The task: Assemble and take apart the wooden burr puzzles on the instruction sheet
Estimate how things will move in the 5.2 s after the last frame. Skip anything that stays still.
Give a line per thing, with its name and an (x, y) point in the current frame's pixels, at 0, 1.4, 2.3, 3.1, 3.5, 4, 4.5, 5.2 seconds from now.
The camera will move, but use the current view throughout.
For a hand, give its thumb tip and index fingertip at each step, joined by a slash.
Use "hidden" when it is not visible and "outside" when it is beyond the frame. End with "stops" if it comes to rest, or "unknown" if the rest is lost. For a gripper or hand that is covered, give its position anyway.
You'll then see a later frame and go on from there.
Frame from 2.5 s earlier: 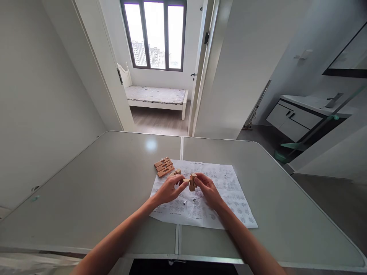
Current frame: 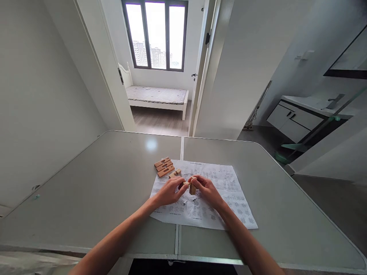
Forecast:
light wooden burr puzzle: (191, 185) (184, 182) (184, 183) (178, 177) stops
left hand: (200, 182)/(195, 187) (194, 182)/(188, 185) (202, 189)/(193, 182) (190, 179)/(191, 166) (196, 184)/(200, 182) (200, 193)/(205, 189) stops
right hand: (205, 176)/(201, 178) (204, 175)/(205, 178) (204, 176)/(203, 178) (202, 181)/(198, 177) (203, 182)/(199, 180) (205, 186)/(200, 181) stops

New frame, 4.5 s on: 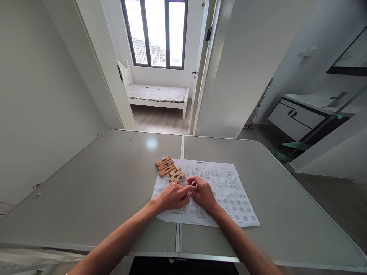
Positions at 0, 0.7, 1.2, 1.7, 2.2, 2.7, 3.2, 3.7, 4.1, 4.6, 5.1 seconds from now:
brown wooden slat with side notch and logo: (163, 161) (163, 161) (163, 161) (163, 161) (163, 161) (166, 159) (168, 157) (169, 157) (167, 159) (159, 174) (170, 190)
brown slotted wooden slat: (167, 170) (167, 170) (167, 170) (167, 170) (167, 170) (171, 167) (173, 166) (173, 165) (172, 167) (165, 185) (175, 205)
brown slotted wooden slat: (165, 166) (165, 166) (165, 166) (165, 166) (165, 166) (169, 163) (171, 161) (172, 161) (169, 163) (163, 179) (173, 197)
left hand: (200, 190)/(205, 188) (200, 190)/(205, 188) (200, 190)/(205, 188) (190, 170)/(192, 170) (178, 164)/(177, 158) (180, 164)/(175, 156) (180, 165)/(178, 156) (180, 165)/(177, 155) (178, 168)/(175, 159) (171, 184)/(168, 174) (180, 203)/(179, 189)
right hand: (206, 185)/(200, 180) (206, 185)/(200, 180) (206, 185)/(200, 180) (203, 181)/(199, 180) (203, 180)/(199, 180) (203, 180)/(200, 179) (204, 180)/(200, 179) (204, 180)/(200, 178) (204, 180)/(200, 178) (204, 180)/(200, 179) (192, 200)/(189, 201)

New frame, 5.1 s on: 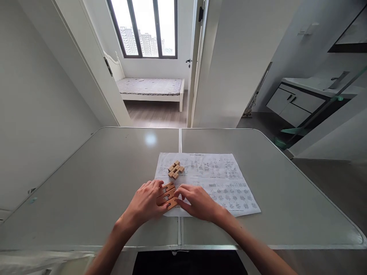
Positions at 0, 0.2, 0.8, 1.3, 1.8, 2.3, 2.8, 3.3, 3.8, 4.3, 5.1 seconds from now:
brown wooden slat with side notch and logo: (166, 188) (167, 187) (165, 189) (176, 193) (191, 205) (190, 204) (188, 205) (184, 199) (184, 200) (184, 200) (181, 200)
brown slotted wooden slat: (171, 203) (165, 209) (166, 216) (193, 199) (201, 200) (201, 199) (198, 201) (190, 194) (183, 202) (180, 204) (175, 201)
left hand: (179, 199)/(177, 185) (178, 190)/(177, 185) (176, 187)/(172, 192) (185, 192)/(185, 200) (198, 203)/(199, 203) (198, 202)/(199, 202) (199, 203)/(201, 201) (190, 198)/(194, 196) (190, 199)/(192, 197) (188, 200)/(187, 201) (184, 196)/(183, 199)
right hand: (191, 195)/(188, 196) (185, 204)/(184, 206) (182, 217)/(185, 207) (202, 197)/(202, 197) (209, 200)/(206, 191) (210, 204)/(208, 184) (209, 206)/(206, 185) (207, 207)/(204, 187) (203, 213)/(196, 194) (201, 215)/(192, 202) (197, 214)/(190, 199)

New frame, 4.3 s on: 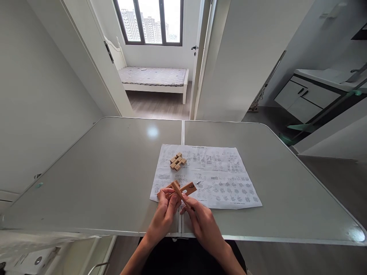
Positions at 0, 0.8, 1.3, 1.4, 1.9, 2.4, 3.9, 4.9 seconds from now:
brown wooden slat with side notch and logo: (185, 190) (181, 190) (178, 185) (179, 185) (179, 185) (180, 186) (182, 189) (172, 187)
brown slotted wooden slat: (180, 193) (175, 190) (174, 188) (176, 189) (175, 189) (179, 190) (178, 197) (168, 195)
left hand: (188, 190)/(187, 191) (185, 187)/(183, 189) (183, 185)/(185, 190) (187, 187)/(189, 195) (185, 187)/(187, 196) (187, 188)/(191, 194) (185, 194)/(193, 197) (175, 191)/(181, 203)
right hand: (201, 205)/(193, 193) (197, 204)/(191, 190) (197, 195)/(194, 191) (200, 194)/(196, 191) (198, 196)/(195, 195) (199, 194)/(197, 192) (202, 203)/(194, 199) (193, 203)/(190, 196)

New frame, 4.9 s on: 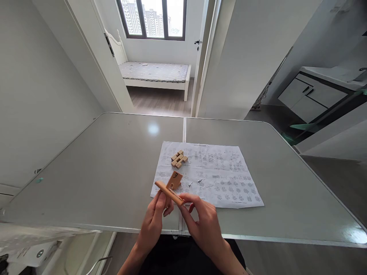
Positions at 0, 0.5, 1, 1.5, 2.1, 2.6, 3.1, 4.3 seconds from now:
brown wooden slat with side notch and logo: (173, 185) (155, 178) (155, 176) (177, 181) (185, 183) (186, 184) (192, 192) (229, 153)
brown slotted wooden slat: (169, 193) (154, 182) (156, 182) (177, 187) (179, 188) (191, 193) (197, 198) (228, 154)
brown slotted wooden slat: (164, 191) (164, 191) (172, 192) (199, 186) (194, 190) (185, 191) (188, 197) (227, 153)
left hand: (176, 189)/(181, 201) (163, 180)/(165, 195) (168, 181)/(176, 185) (189, 186)/(194, 192) (195, 189)/(201, 198) (196, 191)/(200, 203) (202, 199)/(206, 213) (204, 195)/(208, 204)
right hand: (194, 201)/(191, 194) (184, 187)/(181, 181) (190, 189)/(190, 189) (220, 180)/(211, 184) (214, 182)/(205, 184) (209, 184)/(205, 190) (210, 188)/(208, 197) (245, 148)/(244, 154)

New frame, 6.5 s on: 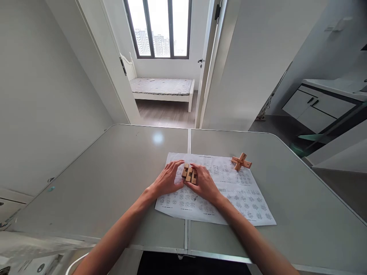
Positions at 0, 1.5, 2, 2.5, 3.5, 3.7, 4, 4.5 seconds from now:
left hand: (194, 177)/(198, 160) (199, 173)/(198, 160) (198, 173)/(201, 161) (198, 176)/(201, 163) (198, 177)/(201, 163) (192, 168)/(204, 166) (195, 164)/(206, 172) (197, 166)/(206, 172)
right hand: (199, 178)/(202, 161) (205, 173)/(213, 164) (203, 178)/(202, 164) (203, 178)/(198, 163) (203, 177)/(197, 166) (199, 180)/(200, 162) stops

